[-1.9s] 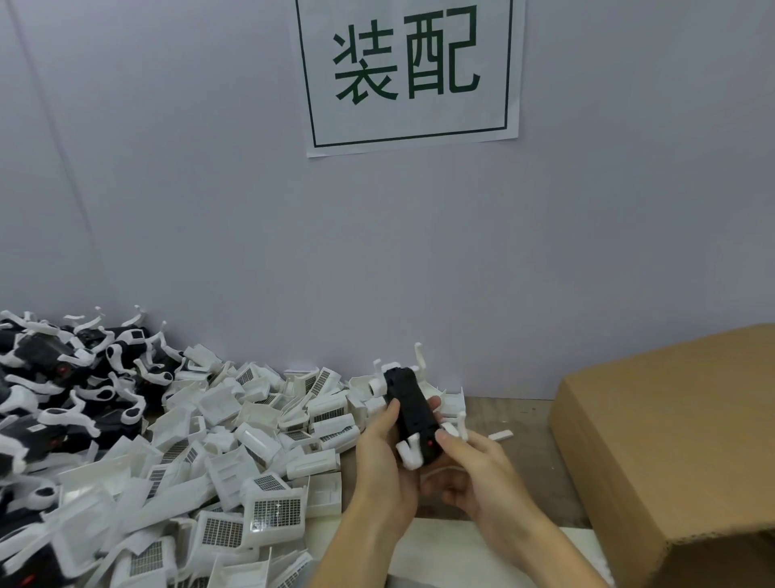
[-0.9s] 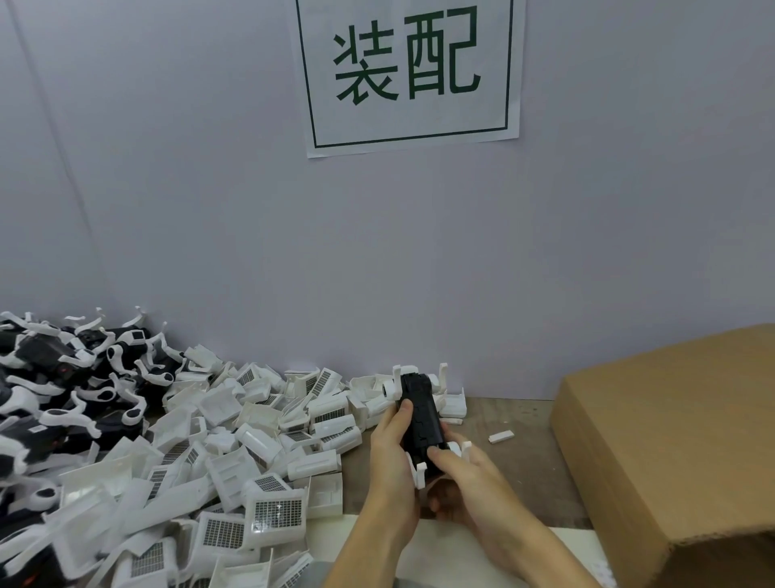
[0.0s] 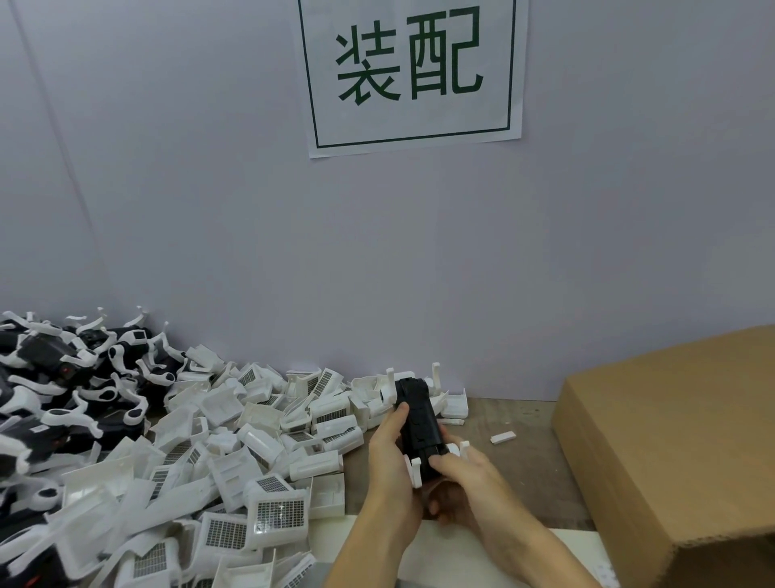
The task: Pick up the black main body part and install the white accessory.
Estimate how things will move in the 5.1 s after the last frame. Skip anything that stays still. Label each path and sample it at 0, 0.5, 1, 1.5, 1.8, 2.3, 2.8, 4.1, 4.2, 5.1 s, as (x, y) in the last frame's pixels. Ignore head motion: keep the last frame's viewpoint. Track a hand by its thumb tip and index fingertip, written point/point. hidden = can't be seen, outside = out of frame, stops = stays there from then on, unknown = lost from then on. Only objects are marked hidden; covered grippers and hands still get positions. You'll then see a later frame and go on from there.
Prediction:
black robot dog body with white legs: (420, 424) (385, 431) (391, 427) (418, 436) (427, 428) (441, 412) (466, 402) (454, 432) (451, 431) (449, 424)
white cover with grid pattern: hidden (420, 400) (424, 391) (517, 410) (503, 414) (469, 423) (472, 413) (453, 434) (451, 434) (452, 424)
left hand: (411, 407)/(439, 420) (369, 423)/(390, 416) (369, 416)/(399, 412) (428, 409)/(426, 414) (424, 423)/(422, 420) (442, 403)/(450, 392) (465, 407)/(467, 396) (440, 402)/(455, 409) (439, 404)/(454, 407) (427, 432)/(457, 418)
right hand: (423, 462)/(409, 443) (457, 410)/(450, 427) (430, 392)/(440, 403) (505, 414)/(506, 402) (486, 406)/(480, 396) (445, 416)/(458, 400) (449, 405)/(472, 400) (460, 407)/(439, 415) (460, 405)/(446, 409) (429, 419)/(450, 431)

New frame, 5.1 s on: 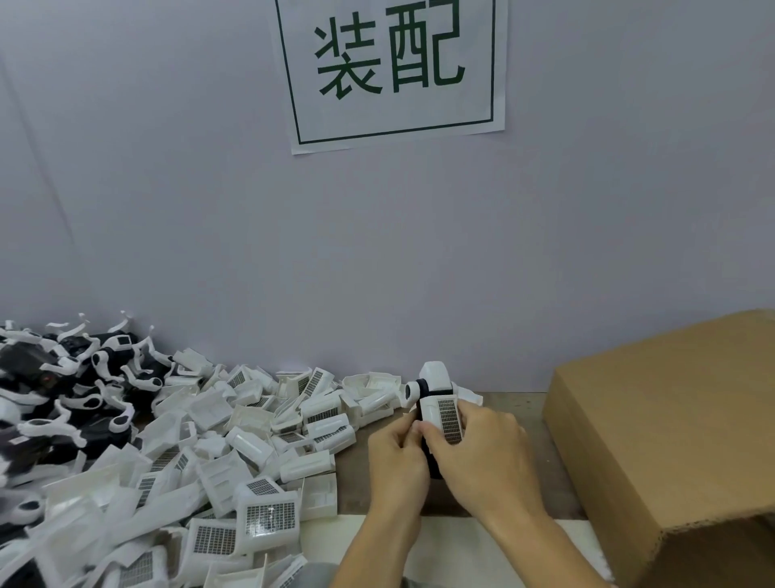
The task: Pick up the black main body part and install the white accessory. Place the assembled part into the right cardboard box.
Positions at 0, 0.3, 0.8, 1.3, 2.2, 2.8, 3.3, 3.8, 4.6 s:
black robot dog body with white legs: (440, 419) (438, 416) (443, 426) (441, 425) (455, 393) (441, 411) (428, 436) (499, 378) hidden
white cover with grid pattern: (443, 419) (442, 420) (443, 427) (441, 425) (455, 382) (445, 393) (426, 424) hidden hidden
left hand: (418, 428)/(448, 413) (417, 424)/(447, 410) (436, 409)/(456, 406) (426, 403)/(453, 413) (418, 392)/(440, 400) (371, 372)/(394, 383) (395, 376)/(401, 403) (336, 373)/(348, 370) (424, 413)/(429, 417)
right hand: (420, 416)/(441, 426) (417, 414)/(438, 406) (444, 404)/(429, 407) (445, 404)/(434, 409) (448, 401)/(455, 391) (467, 392)/(444, 395) (443, 466)/(444, 433) (535, 374)/(525, 414) (486, 446)/(460, 439)

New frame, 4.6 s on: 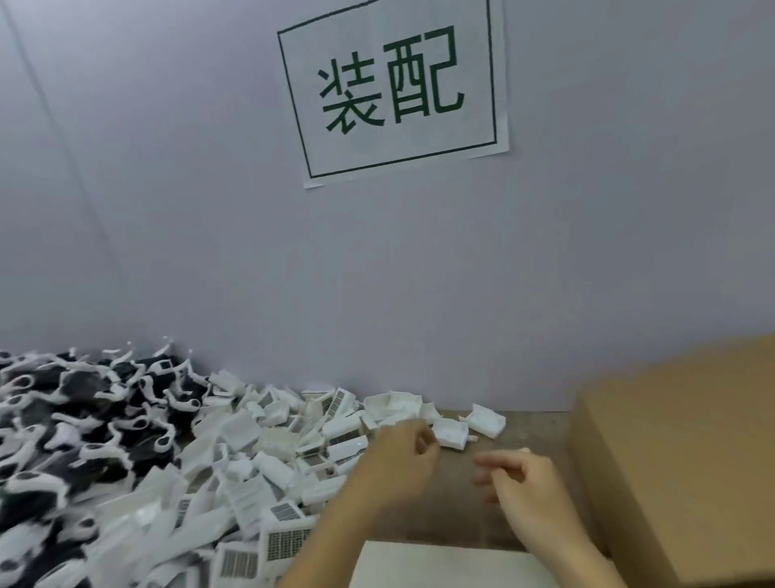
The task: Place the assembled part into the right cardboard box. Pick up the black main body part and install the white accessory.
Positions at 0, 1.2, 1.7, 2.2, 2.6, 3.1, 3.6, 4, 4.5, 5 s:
black robot dog body with white legs: (148, 452) (130, 398) (370, 360) (473, 441) (420, 457) (435, 447) (459, 460) (475, 456) (387, 445) (429, 443)
left hand: (434, 441)/(439, 444) (147, 359)/(128, 384) (373, 353)/(377, 346) (477, 466)/(480, 442) (429, 413)/(443, 423) (457, 427)/(461, 420) (464, 471)/(492, 440) (474, 471)/(485, 450) (401, 408)/(405, 417) (420, 421)/(438, 418)
right hand: (498, 475)/(470, 467) (474, 488)/(445, 468) (461, 458)/(439, 476) (496, 424)/(461, 425) (424, 497)/(427, 434) (428, 478)/(434, 462) (441, 454)/(471, 411) (462, 430)/(476, 434) (461, 440)/(450, 443) (444, 460)/(432, 455)

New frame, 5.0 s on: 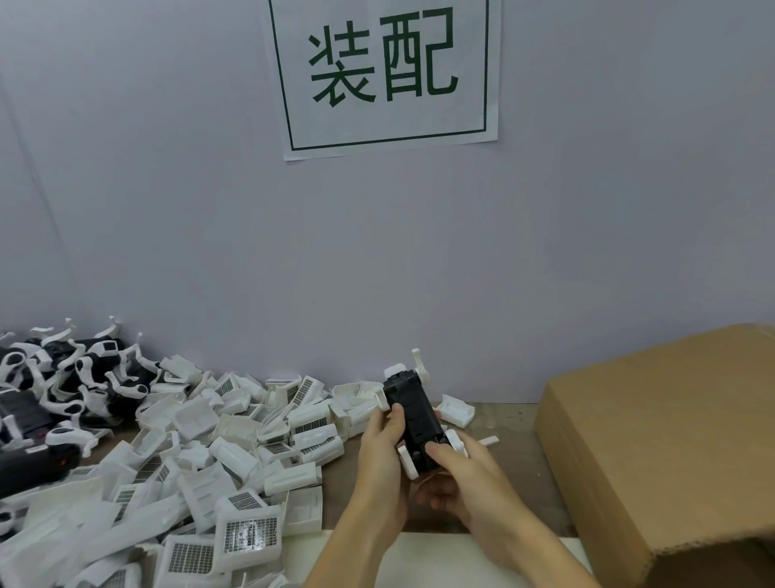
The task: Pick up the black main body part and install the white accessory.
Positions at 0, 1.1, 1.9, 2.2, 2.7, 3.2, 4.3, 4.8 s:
black robot dog body with white legs: (417, 421) (413, 425) (412, 425) (408, 423) (382, 442) (399, 441) (423, 431) (433, 432)
white cover with grid pattern: (455, 411) (455, 411) (455, 411) (455, 411) (446, 408) (458, 411) (425, 426) (434, 432)
left hand: (401, 404)/(418, 402) (394, 407)/(411, 404) (396, 405)/(411, 403) (396, 399)/(409, 403) (395, 402)/(399, 418) (389, 424)/(404, 424) (428, 413)/(428, 408) (425, 407)/(442, 405)
right hand: (423, 444)/(411, 439) (419, 460)/(410, 459) (416, 458)/(410, 461) (408, 451)/(410, 468) (447, 427)/(436, 418) (456, 415)/(457, 392) (440, 417)/(439, 420) (438, 415)/(427, 411)

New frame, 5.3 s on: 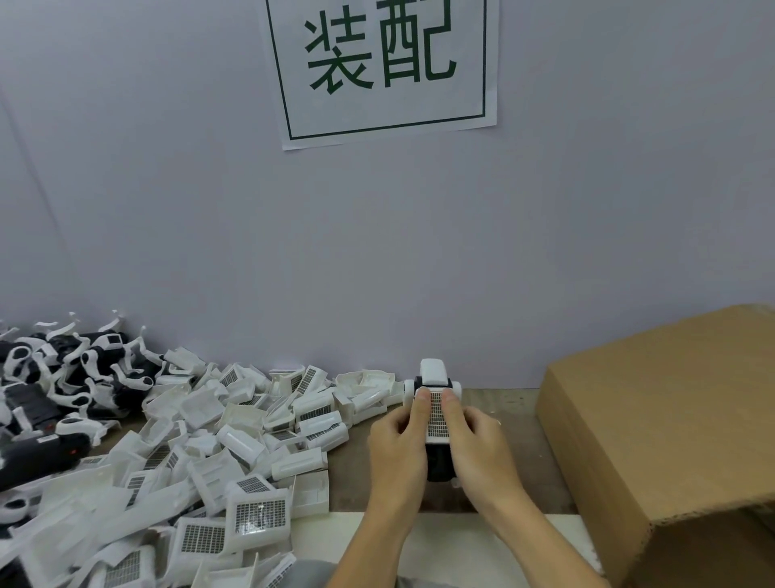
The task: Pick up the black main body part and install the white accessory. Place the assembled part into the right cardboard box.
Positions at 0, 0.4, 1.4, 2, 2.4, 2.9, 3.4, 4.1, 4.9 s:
black robot dog body with white legs: (436, 422) (429, 412) (423, 415) (425, 414) (435, 424) (434, 418) (433, 407) (441, 406) (451, 415)
left hand: (424, 388)/(450, 406) (413, 391)/(436, 391) (399, 410)/(427, 406) (418, 394)/(438, 395) (430, 398)/(448, 397) (425, 395)/(444, 397) (433, 400)/(451, 403) (444, 399)/(457, 400) (391, 383)/(406, 379)
right hand: (442, 387)/(424, 416) (419, 403)/(421, 414) (424, 410)/(420, 419) (415, 411)/(419, 422) (438, 398)/(415, 417) (442, 399)/(423, 407) (444, 399)/(435, 384) (450, 386)/(441, 387) (476, 399)/(446, 416)

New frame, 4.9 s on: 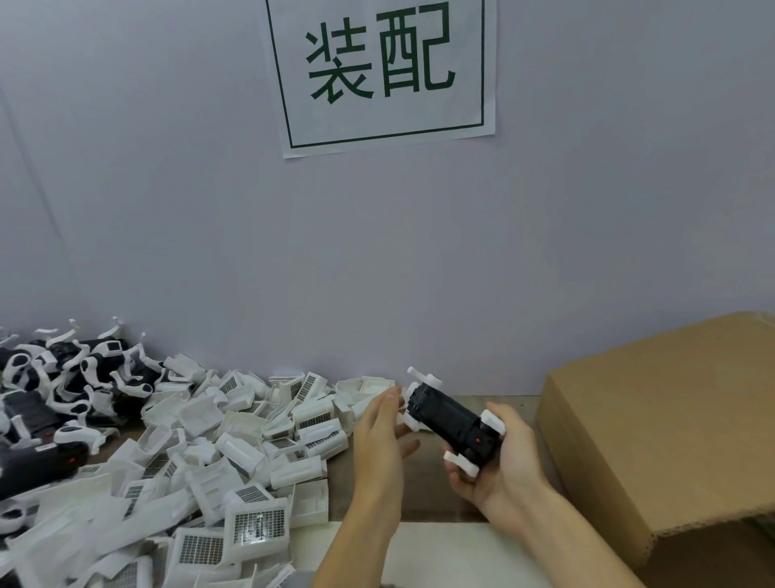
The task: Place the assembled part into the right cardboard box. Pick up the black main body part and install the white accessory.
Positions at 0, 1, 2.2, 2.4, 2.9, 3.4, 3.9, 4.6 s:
black robot dog body with white legs: (452, 423) (433, 385) hidden hidden hidden hidden hidden hidden
black robot dog body with white legs: hidden hidden hidden hidden (121, 402) (403, 385) (447, 409) (412, 414)
left hand: (391, 391)/(406, 387) (353, 379)/(373, 387) (279, 384)/(279, 354) (104, 429)/(99, 416) (113, 403)/(107, 397) (399, 416)/(426, 381) (403, 440)/(420, 417) (416, 403)/(420, 396)
right hand: (476, 407)/(447, 424) (440, 403)/(445, 403) (456, 455)/(436, 441) (452, 455)/(432, 442) (452, 456)/(432, 444) (463, 406)/(435, 413) (470, 400)/(456, 405) (401, 463)/(399, 417)

